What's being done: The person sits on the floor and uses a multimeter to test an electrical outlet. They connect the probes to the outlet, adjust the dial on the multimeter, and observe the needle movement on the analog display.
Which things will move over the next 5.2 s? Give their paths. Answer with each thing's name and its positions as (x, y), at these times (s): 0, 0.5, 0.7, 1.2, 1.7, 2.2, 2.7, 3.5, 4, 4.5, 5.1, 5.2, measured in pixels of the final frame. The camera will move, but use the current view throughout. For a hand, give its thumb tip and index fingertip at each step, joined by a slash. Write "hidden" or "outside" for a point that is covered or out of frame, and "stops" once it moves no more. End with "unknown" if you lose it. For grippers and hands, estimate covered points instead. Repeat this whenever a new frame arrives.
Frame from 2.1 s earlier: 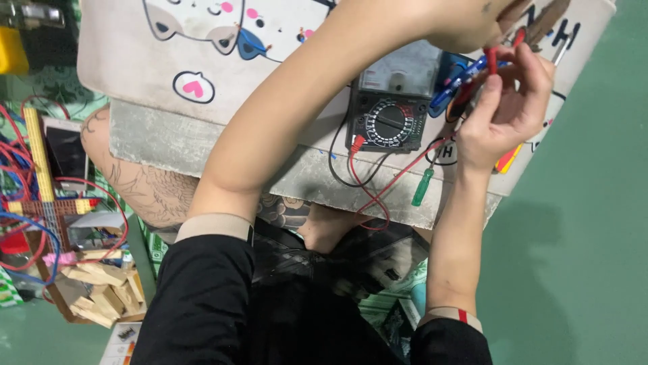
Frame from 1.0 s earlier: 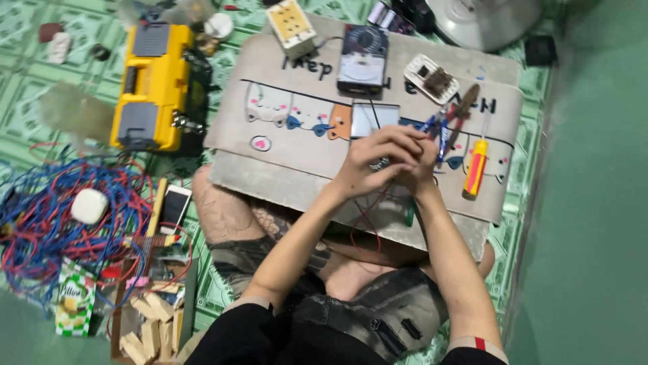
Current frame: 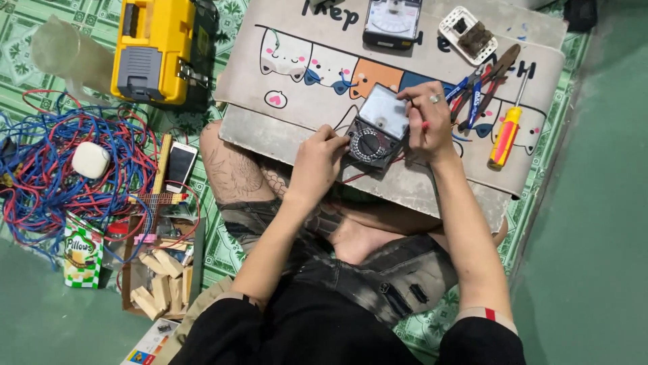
black analog multimeter: (379, 128) (377, 121) (378, 119) (376, 113) (383, 116) (390, 123) (323, 152) (82, 168) (56, 187) (61, 218) stops
red test lead with probe: (364, 173) (369, 162) (395, 151) (385, 143) (365, 157) (410, 154) (375, 162) (385, 157) (342, 165) (360, 176) (371, 165) (358, 166)
black test lead: (349, 112) (348, 112) (345, 109) (338, 111) (336, 140) (319, 149) (342, 102) (386, 117) (339, 130) (356, 160) (365, 156) (359, 152)
left hand: (345, 153)/(348, 141) (361, 131)/(361, 123) (376, 152)/(377, 140) (383, 150)/(379, 143) (322, 79)/(324, 71) (400, 163)/(367, 126) (278, 158)/(302, 151) (68, 176)/(83, 168) (95, 180)/(53, 193) (321, 77)/(321, 48) (399, 70)/(388, 16) (390, 68)/(381, 10)
right hand: (408, 102)/(406, 114) (387, 108)/(377, 96) (404, 98)/(388, 92) (394, 97)/(378, 95) (440, 93)/(426, 93) (451, 86)/(448, 90) (467, 94)/(455, 96) (474, 101)/(465, 107) (440, 88)/(436, 88) (453, 80)/(437, 86) (440, 90)/(432, 91) (436, 87)/(426, 87)

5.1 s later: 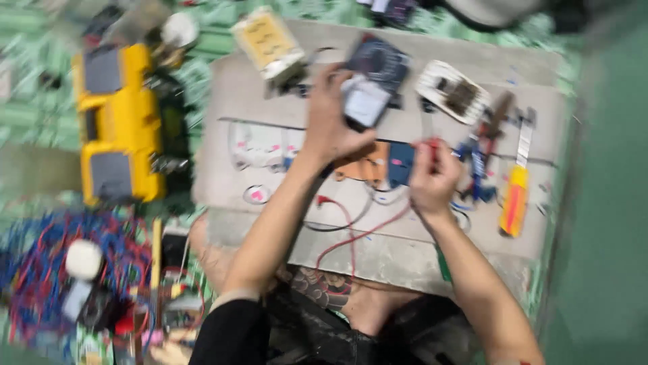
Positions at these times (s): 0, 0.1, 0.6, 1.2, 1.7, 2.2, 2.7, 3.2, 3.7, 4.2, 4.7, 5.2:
dark blue analog multimeter: (373, 81) (373, 78) (379, 105) (373, 107) (366, 133) (358, 138) (369, 131) stops
red test lead with probe: (354, 238) (341, 237) (334, 231) (334, 224) (333, 225) (330, 223) (331, 224) (332, 226) (337, 233) (339, 235) (363, 224) (395, 214)
black test lead: (349, 223) (336, 221) (321, 220) (322, 209) (317, 216) (314, 218) (315, 215) (314, 216) (299, 267) stops
left hand: (376, 128)/(355, 76) (366, 128)/(346, 72) (337, 128)/(358, 88) (324, 93)/(341, 65) (339, 101)/(352, 74) (351, 107)/(354, 92) (369, 128)/(361, 124) (363, 116)/(365, 113) (328, 87)/(340, 87) (307, 200)/(307, 192) (296, 213)/(284, 190) (365, 204)/(369, 185)
right hand: (424, 150)/(416, 151) (419, 148)/(409, 146) (440, 146)/(429, 141) (430, 139)/(438, 118) (427, 136)/(440, 118) (407, 138)/(404, 128) (393, 140)/(391, 129) (393, 142)/(396, 126) (404, 144)/(411, 122) (419, 137)/(427, 121) (427, 129)/(437, 114) (426, 127)/(428, 115)

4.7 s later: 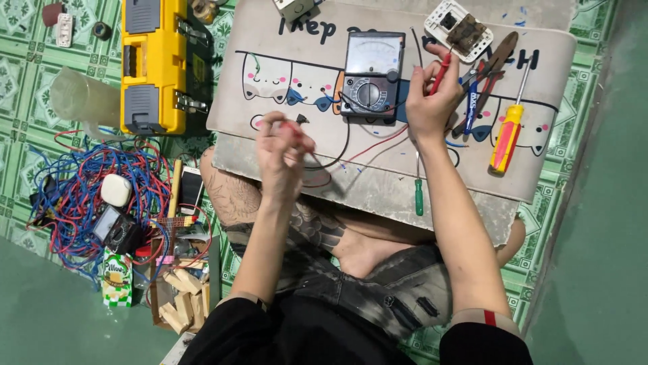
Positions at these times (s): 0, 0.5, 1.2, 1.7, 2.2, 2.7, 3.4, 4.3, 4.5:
red test lead with probe: (359, 153) (392, 149) (373, 174) (380, 150) (381, 152) (376, 212) (357, 216) (365, 175) (366, 176)
left hand: (297, 134)/(287, 116) (361, 134)/(367, 122) (377, 141)/(376, 135) (377, 124)/(379, 114) (379, 120)/(384, 110) (395, 127)/(390, 115) (383, 117)/(379, 117) (324, 125)/(322, 118) (333, 115)/(333, 105)
right hand: (420, 66)/(427, 46) (419, 64)/(419, 49) (419, 64)/(417, 53) (414, 70)/(413, 56) (412, 71)/(410, 60) (410, 70)/(407, 59) (407, 71)/(405, 61) (401, 75)/(398, 65) (402, 76)/(399, 67)

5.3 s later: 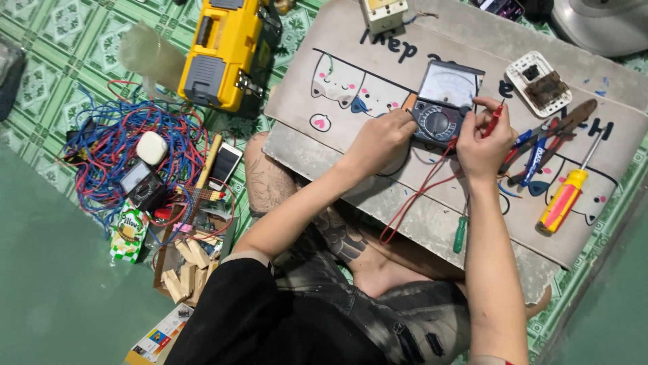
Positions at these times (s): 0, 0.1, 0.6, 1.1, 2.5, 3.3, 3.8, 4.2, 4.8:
red test lead with probe: (417, 195) (418, 196) (419, 198) (411, 196) (417, 190) (428, 169) (423, 179) stops
black test lead: (393, 172) (394, 175) (391, 184) (381, 172) (372, 134) (390, 117) (388, 123) stops
left hand: (408, 123)/(411, 129) (410, 123)/(412, 131) (415, 143)/(421, 127) (404, 137)/(416, 127) (444, 103)/(444, 97) (441, 108)/(437, 101) (424, 117)/(419, 108) (424, 121)/(415, 112) (429, 108)/(426, 98)
right hand: (470, 113)/(474, 102) (470, 115)/(474, 104) (477, 114)/(480, 102) (473, 113)/(474, 103) (453, 123)/(464, 118) (500, 120)/(491, 120) (456, 138)/(458, 129) (451, 139)/(455, 131) (462, 133)/(466, 126)

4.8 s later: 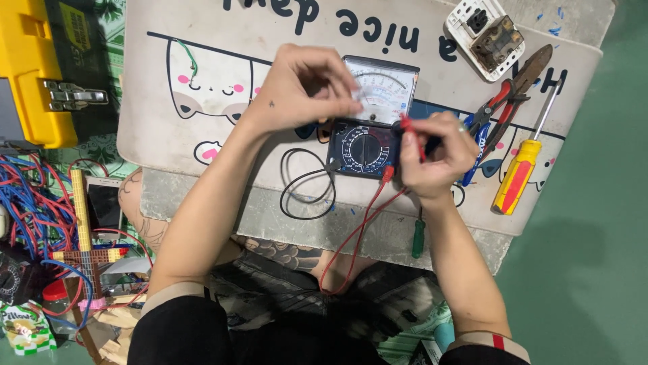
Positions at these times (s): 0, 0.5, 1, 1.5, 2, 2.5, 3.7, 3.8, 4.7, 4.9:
left hand: (359, 113)/(353, 98) (328, 43)/(328, 41) (334, 55)/(334, 47) (338, 61)/(338, 60) (342, 68)/(340, 65) (342, 67)/(346, 35) (347, 65)/(345, 60) (347, 65)/(345, 60) (347, 65)/(341, 50) (344, 57)/(340, 40)
right hand: (405, 134)/(410, 126) (426, 108)/(439, 98) (438, 114)/(471, 75) (468, 112)/(472, 89) (459, 107)/(442, 111) (458, 104)/(477, 77) (444, 105)/(456, 87) (443, 106)/(456, 87) (449, 104)/(442, 104) (431, 121)/(426, 119)

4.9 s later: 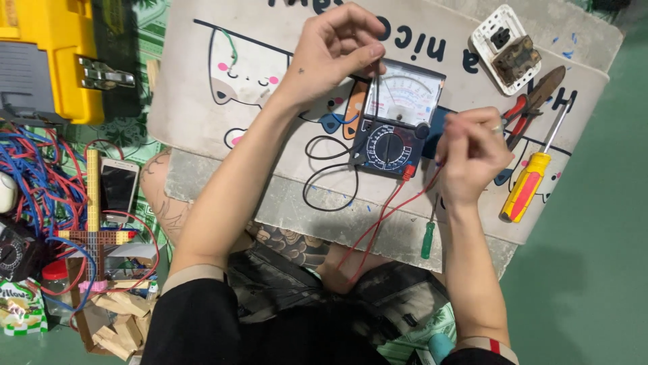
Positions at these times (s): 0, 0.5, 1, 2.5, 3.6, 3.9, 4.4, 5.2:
red test lead with probe: (390, 213) (313, 252) (316, 260) (335, 234) (344, 231) stops
black test lead: (330, 167) (318, 171) (322, 166) (307, 167) stops
left hand: (381, 53)/(380, 37) (379, 60)/(384, 47) (376, 43)/(384, 30) (378, 77)/(372, 61) (368, 77)/(364, 54) (362, 72)/(359, 49) (365, 68)/(365, 44) (365, 74)/(369, 48)
right hand: (453, 123)/(449, 120) (307, 212)/(296, 208) (259, 197)/(242, 192) (332, 127)/(328, 113) (347, 122)/(351, 107) (349, 121)/(355, 107) (344, 123)/(346, 109) (347, 130)/(341, 117)

